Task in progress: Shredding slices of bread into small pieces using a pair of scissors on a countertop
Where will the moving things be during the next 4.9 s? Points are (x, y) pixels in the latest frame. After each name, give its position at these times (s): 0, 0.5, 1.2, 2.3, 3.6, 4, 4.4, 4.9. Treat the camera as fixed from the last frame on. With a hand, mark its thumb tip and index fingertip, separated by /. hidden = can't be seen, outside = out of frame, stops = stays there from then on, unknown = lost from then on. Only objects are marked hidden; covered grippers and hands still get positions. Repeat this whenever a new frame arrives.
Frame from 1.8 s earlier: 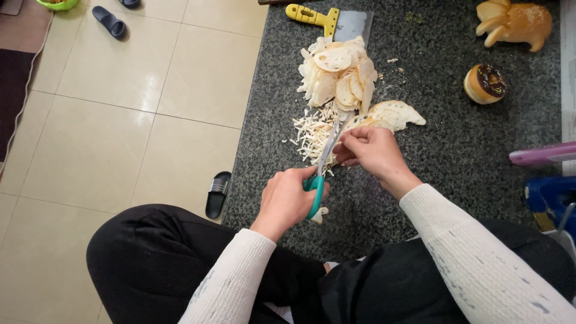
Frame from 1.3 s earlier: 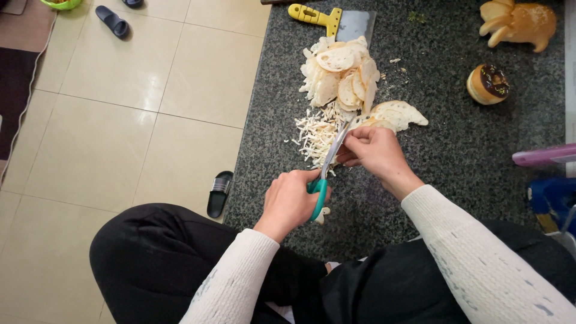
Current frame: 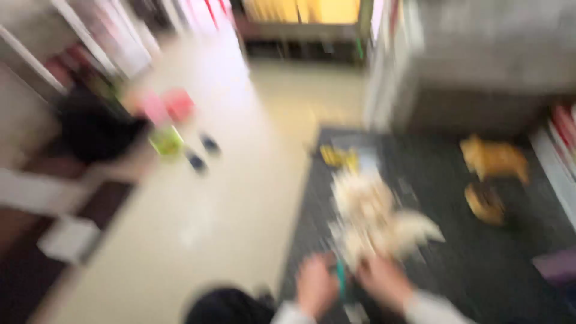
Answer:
teal-handled scissors: (340, 268) (358, 306) (339, 277) (320, 174) (331, 169) (331, 169) (333, 170) (334, 175)
small piece of sliced bread: (356, 312) hidden hidden (331, 205) (366, 139) (363, 139) stops
left hand: (349, 277)/(336, 259) (363, 323)/outside (341, 293)/(337, 284) (325, 191)/(320, 177) (342, 183)/(330, 168) (341, 183)/(332, 169) (344, 185)/(335, 172) (346, 192)/(338, 182)

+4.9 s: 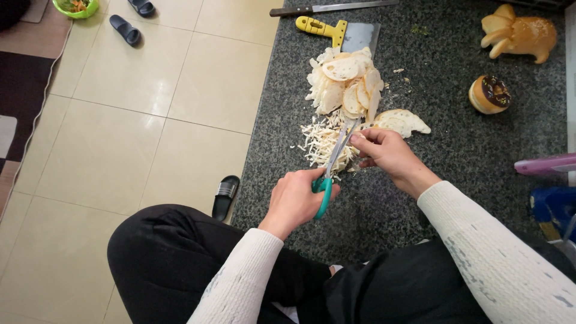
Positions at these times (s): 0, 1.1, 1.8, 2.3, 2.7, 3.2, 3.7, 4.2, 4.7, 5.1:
left hand: (340, 190)/(332, 179) (339, 194)/(332, 183) (339, 192)/(331, 186) (341, 191)/(333, 179) (337, 195)/(332, 184) (336, 195)/(331, 193) (336, 196)/(332, 194) (337, 192)/(329, 178) (336, 194)/(331, 181) (336, 196)/(328, 197)

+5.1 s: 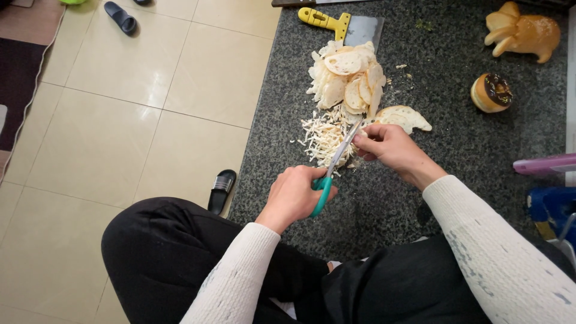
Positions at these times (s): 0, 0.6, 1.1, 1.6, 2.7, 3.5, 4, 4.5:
left hand: (337, 191)/(328, 192) (335, 192)/(330, 192) (338, 185)/(329, 169) (340, 190)/(333, 171) (336, 190)/(332, 187) (338, 188)/(332, 171) (335, 189)/(332, 179) (337, 191)/(332, 183)

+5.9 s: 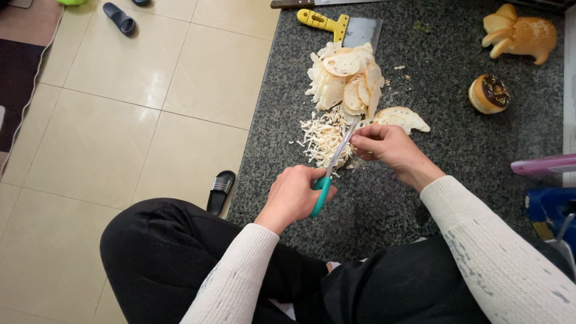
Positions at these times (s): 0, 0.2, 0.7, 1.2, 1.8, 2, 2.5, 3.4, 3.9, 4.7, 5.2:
left hand: (336, 192)/(326, 194) (335, 192)/(329, 193) (335, 184)/(329, 176) (339, 187)/(331, 173) (336, 191)/(329, 190) (337, 191)/(329, 191) (341, 188)/(330, 175) (336, 192)/(331, 187) (339, 188)/(331, 173) (337, 189)/(330, 173) (334, 191)/(332, 180)

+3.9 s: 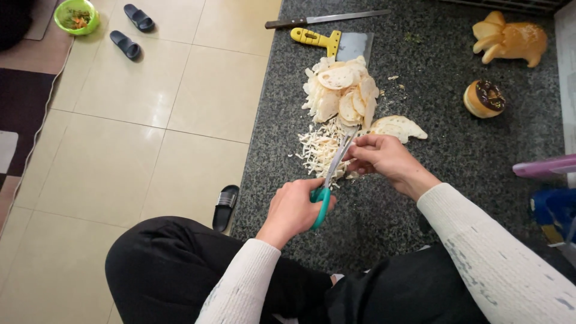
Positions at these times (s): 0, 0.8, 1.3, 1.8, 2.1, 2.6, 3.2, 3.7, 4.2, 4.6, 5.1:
left hand: (337, 199)/(329, 185) (335, 201)/(329, 185) (333, 203)/(331, 192) (336, 202)/(330, 200) (333, 198)/(329, 188) (335, 197)/(328, 182) (335, 200)/(330, 186) (334, 201)/(329, 193) (334, 201)/(330, 198) (338, 201)/(327, 184) (335, 202)/(331, 193)

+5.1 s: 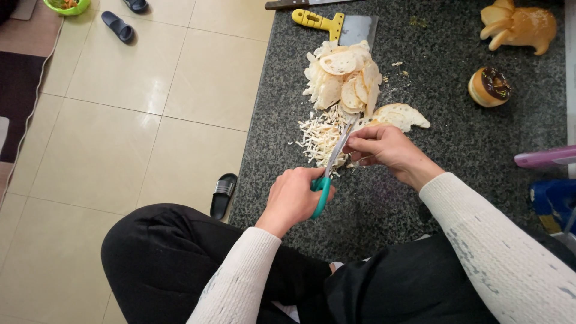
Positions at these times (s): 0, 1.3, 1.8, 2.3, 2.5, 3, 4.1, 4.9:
left hand: (336, 191)/(332, 182) (339, 188)/(327, 171) (336, 191)/(330, 179) (332, 191)/(328, 189) (332, 191)/(329, 189) (337, 189)/(326, 171) (332, 192)/(329, 188) (336, 188)/(329, 173)

